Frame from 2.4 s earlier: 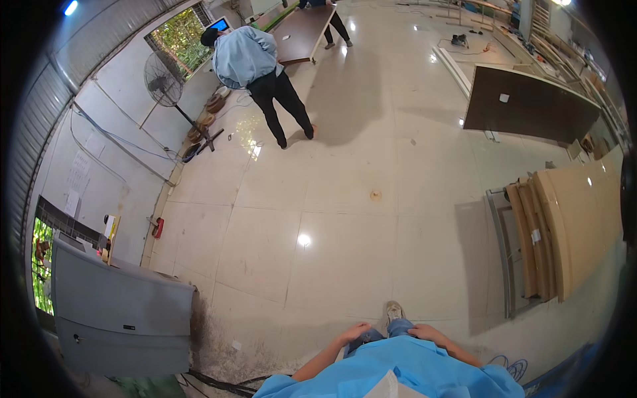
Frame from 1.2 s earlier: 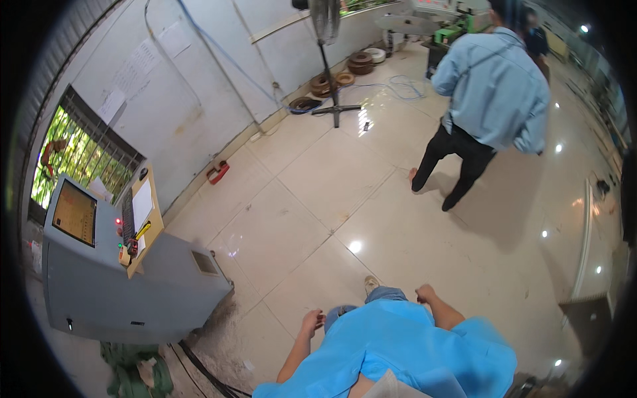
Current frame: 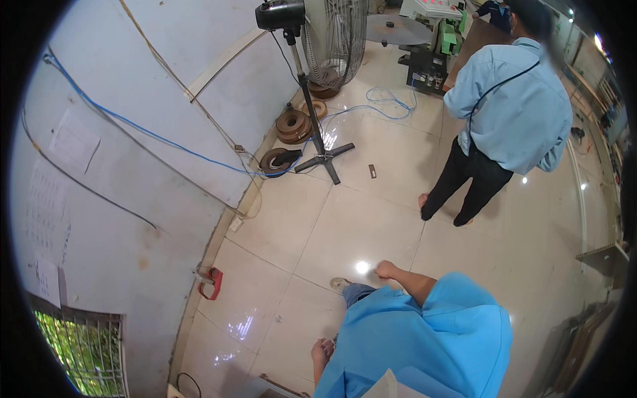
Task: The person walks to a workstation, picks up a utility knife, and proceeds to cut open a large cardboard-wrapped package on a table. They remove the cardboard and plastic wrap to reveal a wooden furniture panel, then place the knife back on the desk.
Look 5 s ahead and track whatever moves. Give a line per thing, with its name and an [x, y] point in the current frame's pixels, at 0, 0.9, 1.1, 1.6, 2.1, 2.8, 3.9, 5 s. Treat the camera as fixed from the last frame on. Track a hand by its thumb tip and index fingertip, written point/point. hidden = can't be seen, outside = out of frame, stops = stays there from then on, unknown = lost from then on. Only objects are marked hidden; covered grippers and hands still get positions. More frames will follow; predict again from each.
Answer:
orange-brown edge banding strip: hidden hidden hidden hidden hidden [416, 3] [431, 23] [411, 68]
left hand: [318, 340]/[323, 339] [278, 346]/[281, 350] [277, 341]/[279, 345] [345, 227]/[343, 231] [374, 118]/[372, 122] [374, 24]/[374, 25] [386, 35]/[387, 32] [384, 43]/[387, 44]
right hand: [374, 272]/[381, 279] [316, 284]/[324, 281] [338, 266]/[345, 267] [395, 159]/[393, 162] [414, 70]/[414, 69] [391, 34]/[392, 35] [434, 30]/[438, 32] [403, 93]/[401, 99]

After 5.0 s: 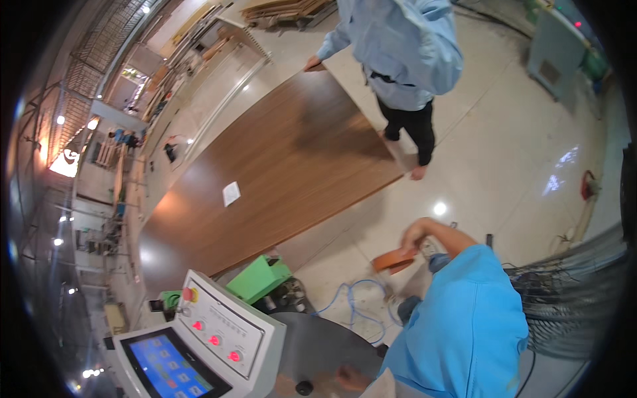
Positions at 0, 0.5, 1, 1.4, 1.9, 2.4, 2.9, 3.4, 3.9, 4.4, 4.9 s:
orange-brown edge banding strip: [391, 262] [466, 224] [512, 33] outside stops
left hand: [344, 362]/[337, 360] [373, 269]/[371, 266] [399, 169]/[398, 171] [406, 127]/[404, 131] [445, 65]/[443, 69] [518, 18]/[517, 19] [534, 13]/[530, 9] [532, 10]/[529, 7] stops
right hand: [403, 256]/[404, 257] [470, 245]/[472, 248] [528, 35]/[538, 30] [493, 59]/[494, 62] [540, 114]/[538, 114] unknown

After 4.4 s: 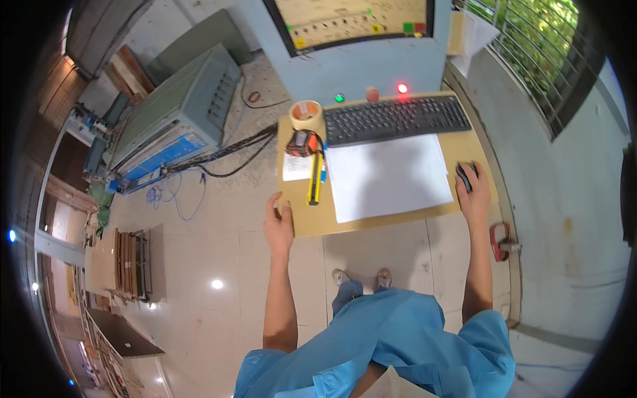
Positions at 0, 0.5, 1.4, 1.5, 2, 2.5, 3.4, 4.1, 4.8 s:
yellow utility knife: [316, 178] [316, 178] [313, 179] [312, 180] [317, 164] [313, 178] stops
blue and white pen: [323, 166] [323, 166] [323, 166] [323, 166] [328, 161] [380, 148] [383, 157] [406, 145] [415, 145]
left hand: [287, 206]/[280, 196] [285, 205]/[279, 195] [318, 199]/[304, 184] [317, 199]/[305, 183] [328, 176]/[321, 175] [354, 204]/[350, 192] stops
right hand: [461, 180]/[465, 165] [460, 179]/[465, 163] [331, 166]/[327, 155] [331, 169]/[325, 158] [348, 178]/[342, 162] [367, 150]/[365, 143] [364, 160]/[365, 159] [389, 148]/[390, 147] [392, 149]/[392, 147]

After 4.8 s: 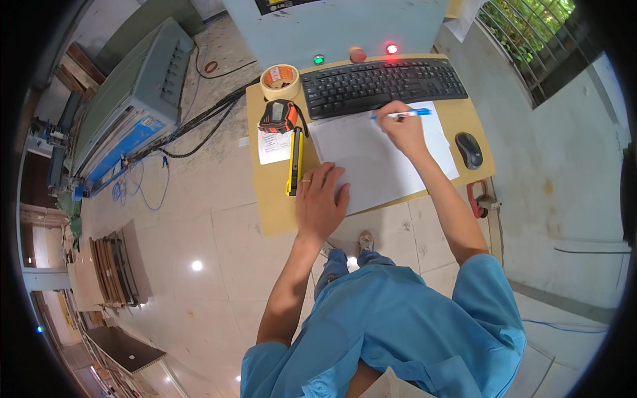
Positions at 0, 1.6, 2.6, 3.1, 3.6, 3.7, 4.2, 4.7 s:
yellow utility knife: [296, 161] [296, 161] [151, 151] [121, 252] [146, 181] [139, 188] [95, 229] [99, 223]
blue and white pen: [405, 113] [277, 167] hidden hidden hidden hidden hidden hidden
left hand: [345, 187]/[342, 173] outside [74, 307]/[69, 294] [58, 277]/[56, 270] [47, 263]/[48, 261] [59, 260]/[61, 259] [135, 276]/[138, 275] [110, 278]/[111, 277]
right hand: [379, 119]/[379, 116] [316, 115]/[318, 110] [150, 171]/[152, 154] [120, 250]/[118, 248] [144, 184]/[145, 186] [136, 190]/[138, 191] [93, 229]/[95, 230] [97, 225]/[99, 225]

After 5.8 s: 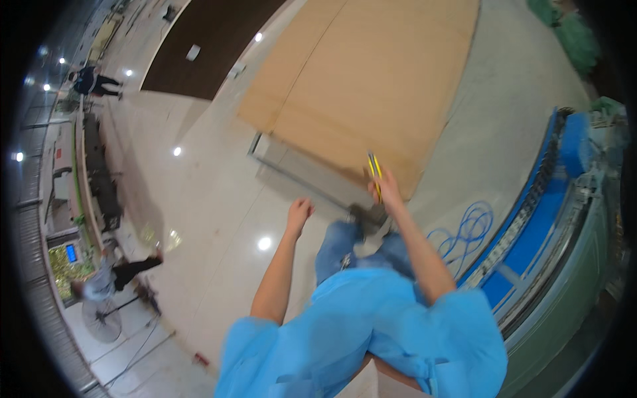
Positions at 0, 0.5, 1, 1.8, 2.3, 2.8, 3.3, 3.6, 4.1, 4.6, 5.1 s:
yellow utility knife: [375, 174] [305, 119] [300, 131] [308, 190] [382, 238] [489, 254] [493, 185] [515, 202] [545, 120] [527, 34] [505, 2]
left hand: [309, 202]/[311, 203] [268, 211]/[271, 212] [249, 169]/[252, 171] [265, 124]/[273, 122] [286, 165]/[288, 157] [399, 224]/[397, 223] [406, 187]/[404, 189] [434, 118]/[433, 122] [469, 63]/[468, 68] [464, 37]/[465, 43] outside/[474, 2]
right hand: [375, 177]/[376, 167] [303, 123]/[309, 114] [299, 135]/[302, 125] [308, 197]/[312, 184] [378, 244]/[381, 239] [480, 255]/[477, 258] [492, 190]/[490, 194] [508, 199]/[506, 203] [541, 118]/[541, 122] [523, 30]/[524, 35] [501, 3]/[503, 4]

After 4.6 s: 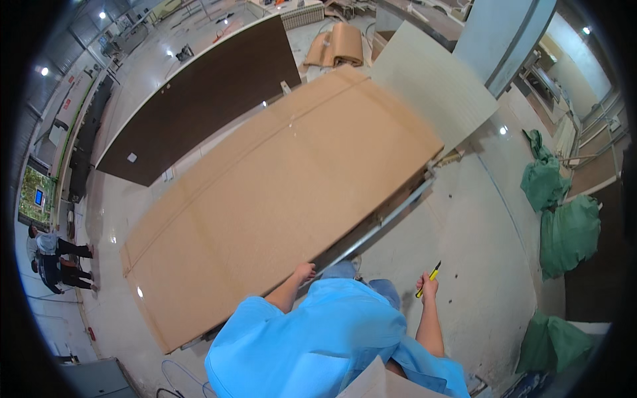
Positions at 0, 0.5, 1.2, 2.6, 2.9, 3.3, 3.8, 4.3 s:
yellow utility knife: [430, 279] [448, 212] [435, 143] [455, 207] [465, 231] [462, 217] [481, 216] [458, 250]
large cardboard-wrapped panel: [279, 194] [279, 194] [279, 194] [279, 194] [338, 220] [342, 225] [327, 233] [308, 241]
left hand: [315, 264]/[316, 268] [350, 225]/[354, 228] [399, 257]/[400, 257] [450, 249]/[451, 248] [438, 261]/[439, 256] [399, 282]/[398, 276] [319, 322]/[324, 321] [299, 336]/[307, 334]
right hand: [426, 273]/[423, 278] [440, 213]/[441, 215] [431, 148]/[434, 152] [446, 188]/[438, 200] [457, 217]/[451, 226] [455, 206]/[450, 216] [474, 209]/[476, 214] [455, 244]/[455, 247]

